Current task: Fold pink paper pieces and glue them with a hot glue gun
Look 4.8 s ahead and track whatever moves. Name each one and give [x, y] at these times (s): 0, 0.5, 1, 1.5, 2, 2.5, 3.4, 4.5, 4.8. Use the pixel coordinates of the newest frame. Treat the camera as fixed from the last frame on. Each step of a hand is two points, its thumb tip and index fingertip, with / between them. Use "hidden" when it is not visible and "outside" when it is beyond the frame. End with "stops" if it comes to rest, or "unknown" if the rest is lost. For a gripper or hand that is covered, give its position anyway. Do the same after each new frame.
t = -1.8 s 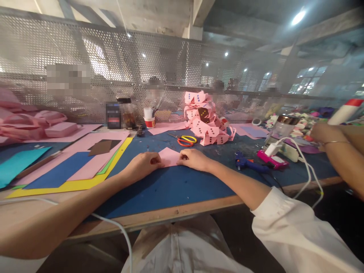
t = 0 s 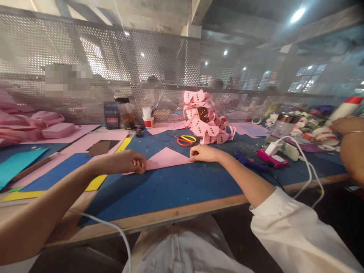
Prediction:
left hand: [144, 171]/[143, 172] [172, 163]/[167, 165] [168, 164]/[168, 165] [166, 164]/[167, 165] [166, 163]/[166, 165] [166, 164]/[166, 165] [164, 165]/[163, 165] [156, 166]/[155, 166] [153, 166]/[152, 167]
right hand: [189, 161]/[193, 160] [190, 161]/[193, 160] [172, 165]/[175, 165] [172, 165]/[171, 163] [172, 167]/[174, 163] [172, 167]/[174, 163] [179, 165]/[179, 162] [188, 163]/[187, 161] [191, 162]/[189, 160]

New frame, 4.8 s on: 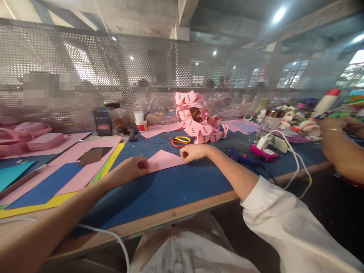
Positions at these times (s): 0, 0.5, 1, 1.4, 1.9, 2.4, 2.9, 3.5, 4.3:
left hand: [148, 170]/[147, 171] [140, 173]/[137, 173] [135, 173]/[131, 175] [128, 175]/[125, 177] [122, 175]/[122, 176] [154, 168]/[156, 169] [154, 168]/[155, 170] stops
right hand: [186, 162]/[184, 161] [191, 161]/[189, 161] [195, 160]/[193, 159] [195, 160]/[193, 159] [194, 160]/[193, 159] [183, 154]/[181, 152] [169, 167]/[169, 166] stops

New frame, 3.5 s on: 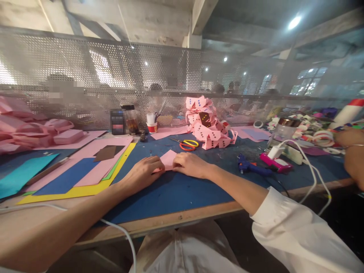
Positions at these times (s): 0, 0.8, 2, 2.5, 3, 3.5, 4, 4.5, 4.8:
left hand: [163, 169]/[163, 172] [163, 170]/[163, 173] [163, 169]/[159, 170] [159, 170]/[156, 171] [153, 172]/[152, 173] [149, 172]/[146, 174] [147, 172]/[144, 174] stops
right hand: [174, 170]/[175, 168] [177, 169]/[177, 169] [177, 168]/[182, 166] stops

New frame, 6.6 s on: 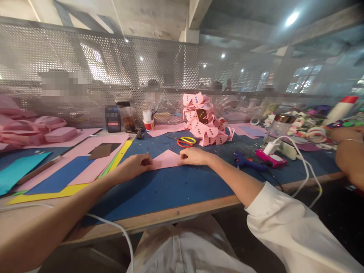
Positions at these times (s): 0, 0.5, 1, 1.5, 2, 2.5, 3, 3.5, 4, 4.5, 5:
left hand: [154, 167]/[151, 167] [153, 167]/[149, 168] [148, 168]/[146, 169] [146, 169]/[143, 169] [141, 170]/[138, 171] [137, 171]/[133, 172] [158, 165]/[156, 165] [164, 165]/[160, 168] [162, 165]/[160, 167] [159, 165]/[159, 166] [157, 166]/[160, 169]
right hand: [178, 166]/[184, 162] [183, 166]/[187, 162] [187, 164]/[189, 162] [189, 164]/[190, 162] [193, 163]/[194, 162] [194, 163]/[194, 162] [194, 163]/[194, 162] [192, 161]/[191, 161] [172, 164]/[175, 163] [174, 164]/[175, 163] [173, 166]/[172, 166]

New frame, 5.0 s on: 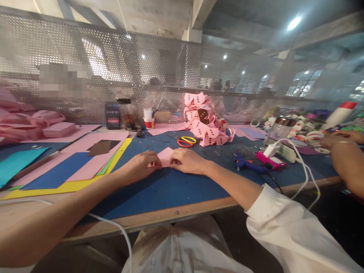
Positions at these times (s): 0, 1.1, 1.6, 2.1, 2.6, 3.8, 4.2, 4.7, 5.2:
left hand: [157, 165]/[159, 168] [157, 165]/[158, 168] [154, 166]/[159, 167] [152, 166]/[156, 167] [150, 166]/[153, 167] [150, 165]/[149, 166] [151, 165]/[148, 166] [150, 164]/[145, 166] [149, 164]/[145, 166]
right hand: [173, 165]/[172, 165] [175, 164]/[173, 165] [178, 164]/[176, 165] [180, 164]/[180, 164] [183, 164]/[181, 164] [185, 164]/[185, 163] [184, 164]/[186, 163] [185, 164]/[186, 163] [186, 164]/[189, 163]

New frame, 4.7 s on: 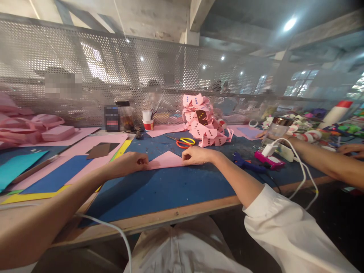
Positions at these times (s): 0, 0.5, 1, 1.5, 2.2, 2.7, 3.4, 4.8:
left hand: [149, 166]/[145, 168] [149, 166]/[144, 168] [148, 166]/[142, 169] [144, 167]/[139, 169] [144, 168]/[139, 169] [144, 168]/[139, 169] [143, 168]/[145, 169] [157, 166]/[159, 168]
right hand: [184, 165]/[186, 165] [185, 165]/[188, 164] [186, 164]/[189, 164] [186, 165]/[189, 163] [188, 165]/[189, 163] [191, 164]/[188, 164] [192, 163]/[187, 164] [175, 164]/[177, 163]

